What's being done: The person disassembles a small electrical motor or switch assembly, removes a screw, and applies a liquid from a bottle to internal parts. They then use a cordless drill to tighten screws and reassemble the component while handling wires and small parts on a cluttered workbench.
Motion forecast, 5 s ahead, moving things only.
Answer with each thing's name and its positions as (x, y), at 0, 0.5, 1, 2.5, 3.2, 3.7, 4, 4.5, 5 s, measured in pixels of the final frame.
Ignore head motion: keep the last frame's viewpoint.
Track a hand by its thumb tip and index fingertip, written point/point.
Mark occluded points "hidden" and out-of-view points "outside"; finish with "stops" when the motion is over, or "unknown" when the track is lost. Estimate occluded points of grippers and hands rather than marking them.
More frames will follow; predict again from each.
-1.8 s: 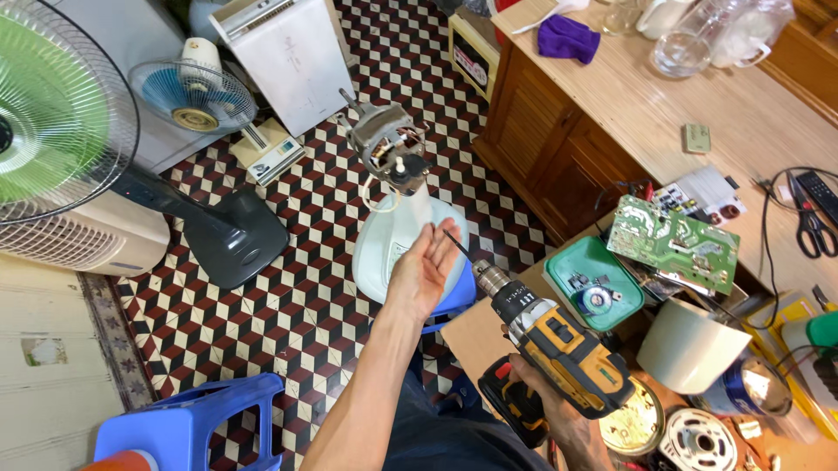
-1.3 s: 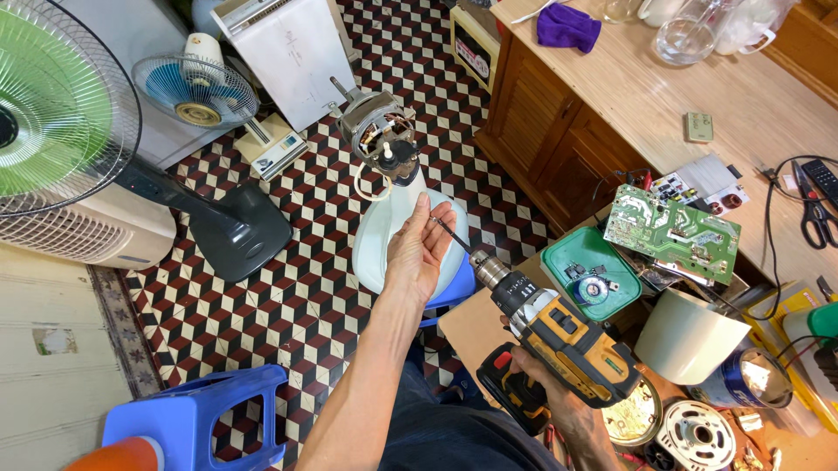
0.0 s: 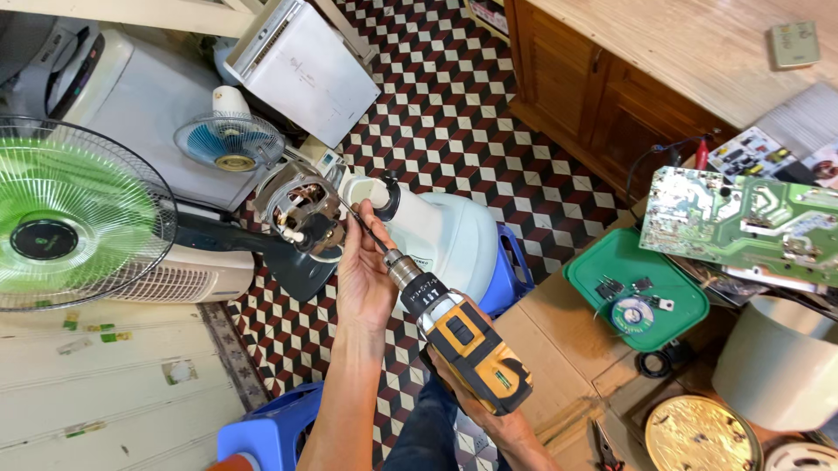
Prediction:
yellow and black cordless drill: (461, 340) (445, 342) (440, 340) (441, 337) (418, 322) (413, 323) (408, 326) (402, 332) (403, 334)
left hand: (348, 218)/(363, 203) (330, 219)/(340, 202) (324, 223)/(335, 209) (251, 254)/(240, 251) (312, 228)/(256, 168) (310, 219)/(271, 167) (308, 225)/(270, 170) stops
right hand: (448, 383)/(450, 360) (460, 403)/(462, 378) (452, 404)/(458, 374) (438, 390)/(446, 351) (401, 351)/(418, 297) (390, 341)/(410, 289) (384, 344)/(406, 290) stops

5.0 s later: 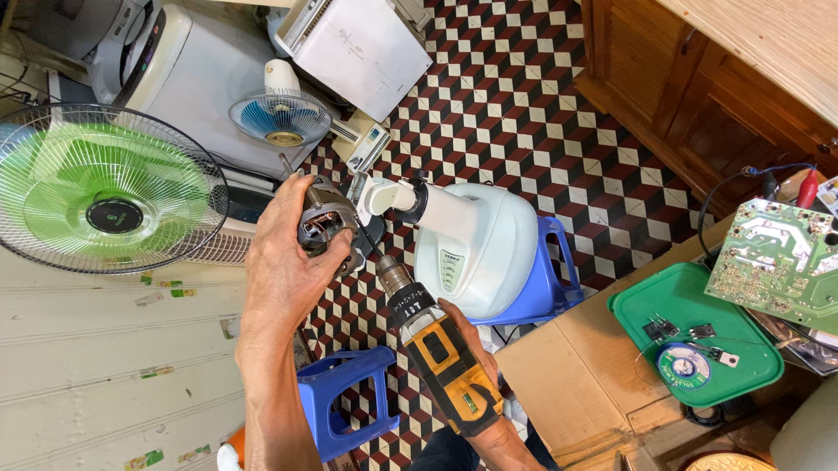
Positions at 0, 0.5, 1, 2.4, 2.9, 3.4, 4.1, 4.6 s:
yellow and black cordless drill: (440, 353) (436, 356) (430, 363) (665, 401) (675, 439) stops
metal fan motor with shaft: (326, 220) (326, 221) (329, 221) (364, 205) (395, 255) (386, 260) (371, 239) (370, 239)
left hand: (347, 235)/(306, 176) (346, 238)/(306, 177) (346, 237)/(308, 177) (288, 179)/(281, 149) (314, 177)/(349, 161) (328, 175)/(338, 187) (309, 164)/(336, 161) (308, 164)/(339, 162)
right hand: (414, 361)/(447, 301) (418, 366)/(447, 297) (423, 363)/(439, 299) (639, 409)/(644, 404) (563, 416)/(588, 403) (383, 352)/(443, 337) (325, 286)/(447, 245) (325, 288)/(448, 247)

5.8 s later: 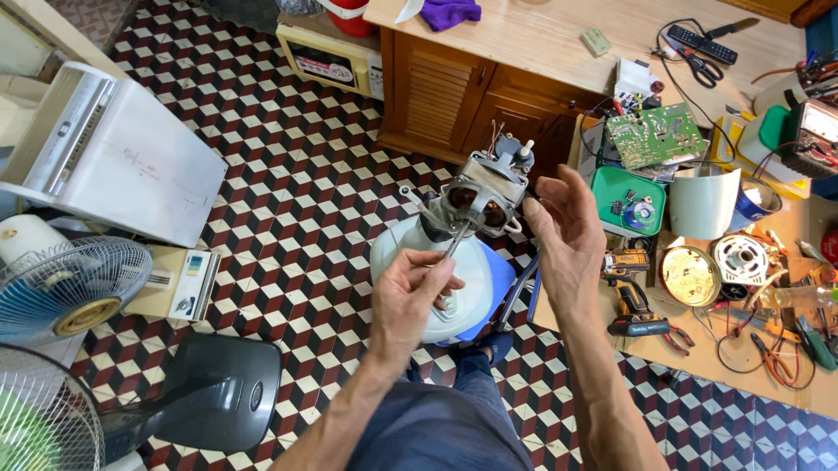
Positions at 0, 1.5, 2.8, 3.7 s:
metal fan motor with shaft: (488, 191) (466, 188) (469, 183) (424, 220)
left hand: (443, 263)/(443, 261) (434, 177)/(445, 179) (437, 175)/(446, 181) (393, 236)/(401, 226)
right hand: (525, 207)/(562, 166) (468, 204)/(495, 155) (476, 200)/(502, 152) (490, 237)/(491, 185)

